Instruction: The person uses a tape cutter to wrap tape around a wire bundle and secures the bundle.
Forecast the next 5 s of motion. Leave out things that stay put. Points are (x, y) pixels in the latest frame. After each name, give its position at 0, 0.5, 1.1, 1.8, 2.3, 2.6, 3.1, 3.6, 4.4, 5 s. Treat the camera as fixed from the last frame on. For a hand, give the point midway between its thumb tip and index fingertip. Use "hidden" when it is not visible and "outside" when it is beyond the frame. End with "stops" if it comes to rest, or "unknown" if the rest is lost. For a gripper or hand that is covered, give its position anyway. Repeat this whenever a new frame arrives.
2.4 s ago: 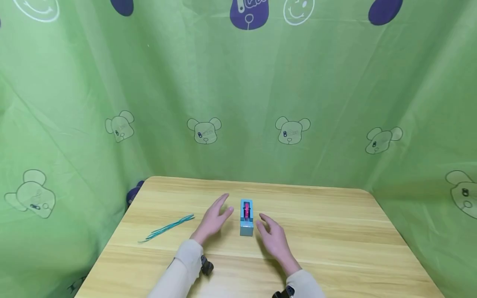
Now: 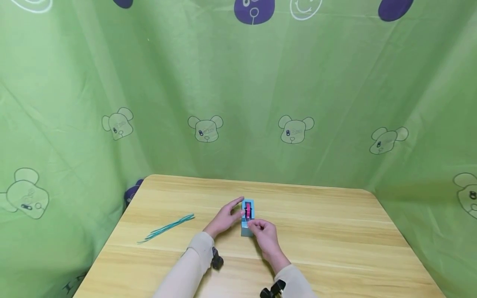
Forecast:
clear tape strip: (248, 220) (248, 220) (248, 221) (248, 223) (249, 226) (249, 227) (249, 230) (249, 234) (249, 239) (249, 241)
right hand: (260, 221) (260, 220) (260, 224) (260, 227) (260, 230) (260, 233) (260, 236) (260, 243) (261, 251) (260, 253)

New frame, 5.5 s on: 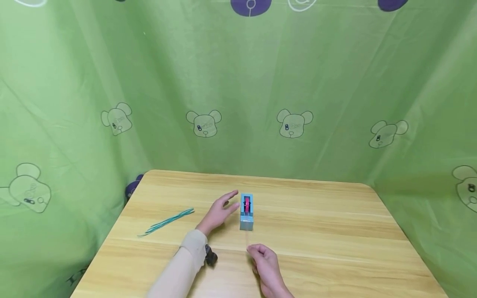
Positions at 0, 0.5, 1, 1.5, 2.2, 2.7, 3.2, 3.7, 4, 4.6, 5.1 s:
left hand: (250, 196) (246, 197) (241, 197) (233, 197) (221, 199) (210, 200) (203, 202) (194, 204) (189, 206) (184, 210) (184, 213)

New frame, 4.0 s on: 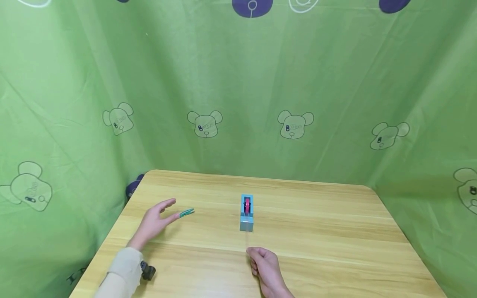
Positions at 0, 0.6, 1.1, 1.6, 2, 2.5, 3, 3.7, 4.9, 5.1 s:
teal wire bundle: (167, 222) (167, 222) (167, 222) (167, 222) (167, 221) (167, 221) (167, 220) (165, 217) (165, 212) (166, 211)
left hand: (189, 206) (184, 210) (185, 213) (184, 215) (183, 217) (183, 217) (183, 219) (182, 215) (183, 210) (184, 209)

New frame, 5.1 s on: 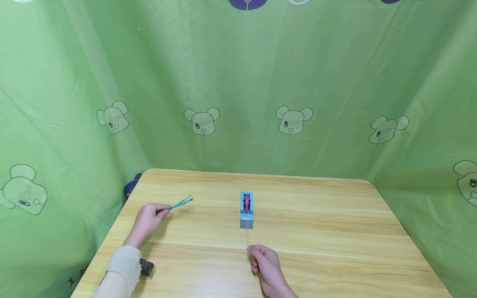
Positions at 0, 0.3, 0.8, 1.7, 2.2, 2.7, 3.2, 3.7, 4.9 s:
teal wire bundle: (165, 211) (166, 212) (170, 214) (174, 219) (180, 223) (186, 227) (191, 228) (197, 229) (209, 230)
left hand: (183, 208) (185, 209) (186, 212) (192, 217) (198, 222) (204, 226) (210, 227) (214, 229) (228, 230)

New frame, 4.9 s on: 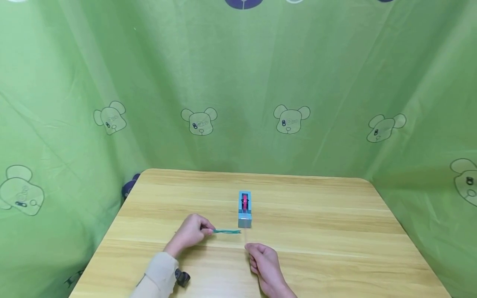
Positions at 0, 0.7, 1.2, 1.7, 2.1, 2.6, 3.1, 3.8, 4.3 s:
teal wire bundle: (207, 230) (213, 231) (219, 233) (223, 234) (227, 235) (232, 238) (236, 239) stops
left hand: (226, 230) (232, 232) (237, 234) (241, 235) (245, 236) (249, 237) (251, 238) stops

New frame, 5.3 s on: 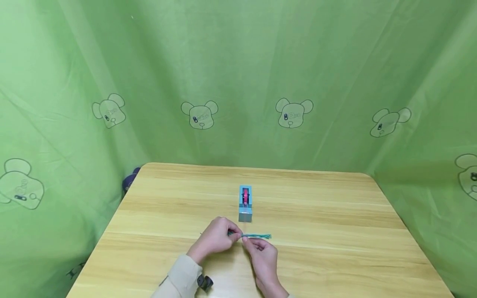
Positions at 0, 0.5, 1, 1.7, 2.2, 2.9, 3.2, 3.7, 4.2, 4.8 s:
right hand: (256, 236) (254, 237) (254, 237) (260, 241) (263, 237) (266, 222) (266, 213) (264, 216) (260, 226) (260, 231)

